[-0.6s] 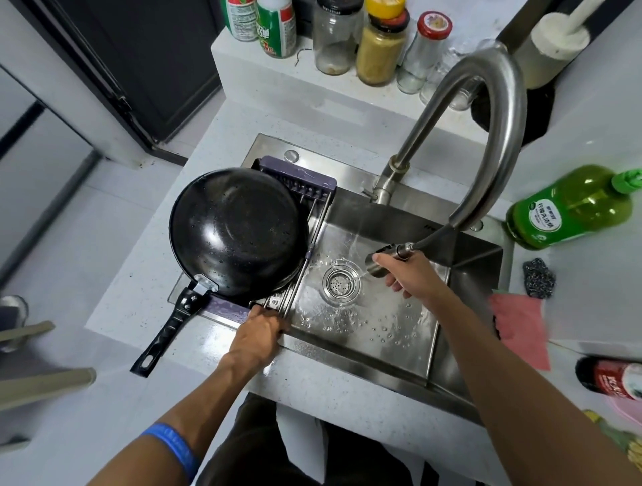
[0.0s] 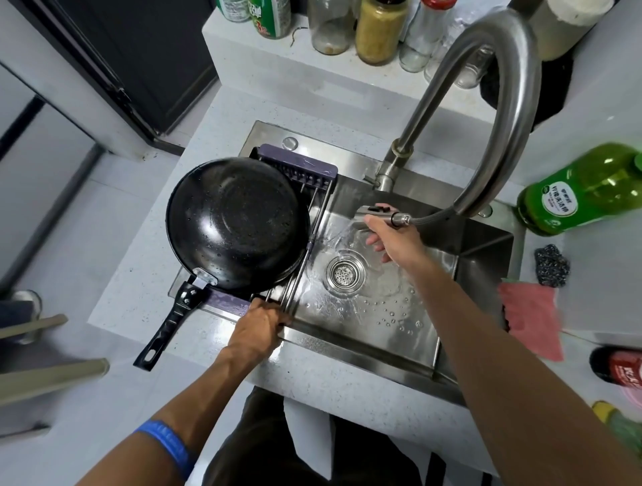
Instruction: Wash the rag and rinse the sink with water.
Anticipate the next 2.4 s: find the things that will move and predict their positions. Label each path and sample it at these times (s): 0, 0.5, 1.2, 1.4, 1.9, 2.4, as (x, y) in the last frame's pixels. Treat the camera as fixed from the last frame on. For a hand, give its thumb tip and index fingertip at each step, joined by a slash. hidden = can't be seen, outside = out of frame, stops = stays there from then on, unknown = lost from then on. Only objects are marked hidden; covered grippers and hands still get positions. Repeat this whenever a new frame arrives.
steel pull-out faucet spray head: (378, 216) (450, 233) (388, 285) (355, 271) (389, 225) (393, 225)
left hand: (282, 328)/(288, 320) (281, 328)/(293, 317) (300, 358)/(299, 324) (302, 364)/(306, 339) (300, 303)/(307, 297) (363, 181)/(364, 176)
right hand: (367, 219)/(366, 221) (438, 234)/(443, 240) (374, 294)/(384, 301) (341, 277)/(355, 278) (377, 202)/(382, 216) (372, 214)/(380, 208)

